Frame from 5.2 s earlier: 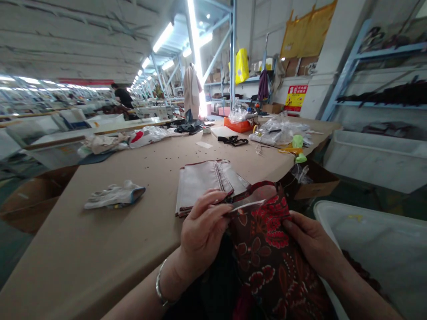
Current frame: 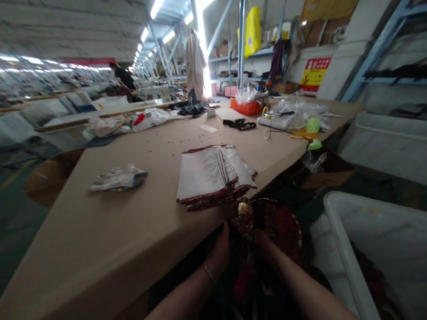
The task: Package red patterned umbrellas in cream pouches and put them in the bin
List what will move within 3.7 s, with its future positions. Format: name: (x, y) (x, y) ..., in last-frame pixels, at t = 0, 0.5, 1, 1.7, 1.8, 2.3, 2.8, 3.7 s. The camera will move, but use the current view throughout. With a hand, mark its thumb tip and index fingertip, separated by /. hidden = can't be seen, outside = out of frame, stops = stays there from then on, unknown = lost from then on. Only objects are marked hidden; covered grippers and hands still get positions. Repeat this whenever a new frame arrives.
red floral pouch with pale lining: (243, 227) (255, 211) (238, 228) (296, 188) (290, 208) (278, 247) (272, 246) (272, 246)
red floral pouch with pale lining: (200, 174) (200, 174) (200, 174) (200, 174) (200, 174) (200, 174) (202, 174) (196, 182)
left hand: (229, 222)/(237, 220) (253, 227)/(244, 203) (229, 226)/(229, 222) (183, 187)/(183, 188) (174, 197)/(174, 199) (180, 208)/(184, 199) (182, 193)/(189, 192) (178, 184)/(174, 185)

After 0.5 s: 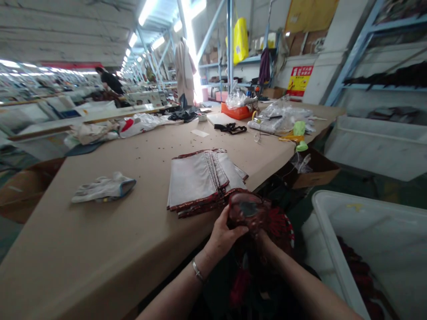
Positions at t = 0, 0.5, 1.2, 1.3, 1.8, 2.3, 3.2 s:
red floral pouch with pale lining: (247, 213) (232, 232) (284, 189) (281, 208) (272, 248) (264, 247) (264, 247)
left hand: (245, 229)/(236, 206) (221, 230)/(221, 226) (172, 194)/(173, 194) (164, 204)/(164, 206) (171, 214)/(175, 205) (173, 199)/(180, 198) (166, 191)/(163, 191)

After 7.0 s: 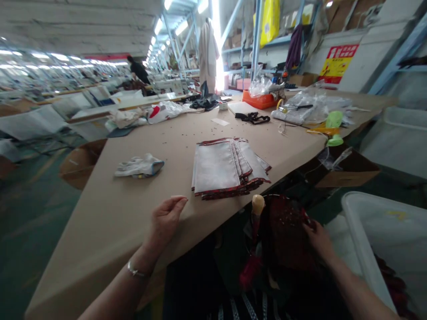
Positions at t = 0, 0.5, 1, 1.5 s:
left hand: (186, 201)/(186, 201) (198, 193)/(203, 191) (198, 196)/(204, 190) (199, 186)/(205, 184)
right hand: (304, 222)/(305, 221) (305, 235)/(304, 231) (295, 239)/(292, 234) (282, 222)/(275, 217)

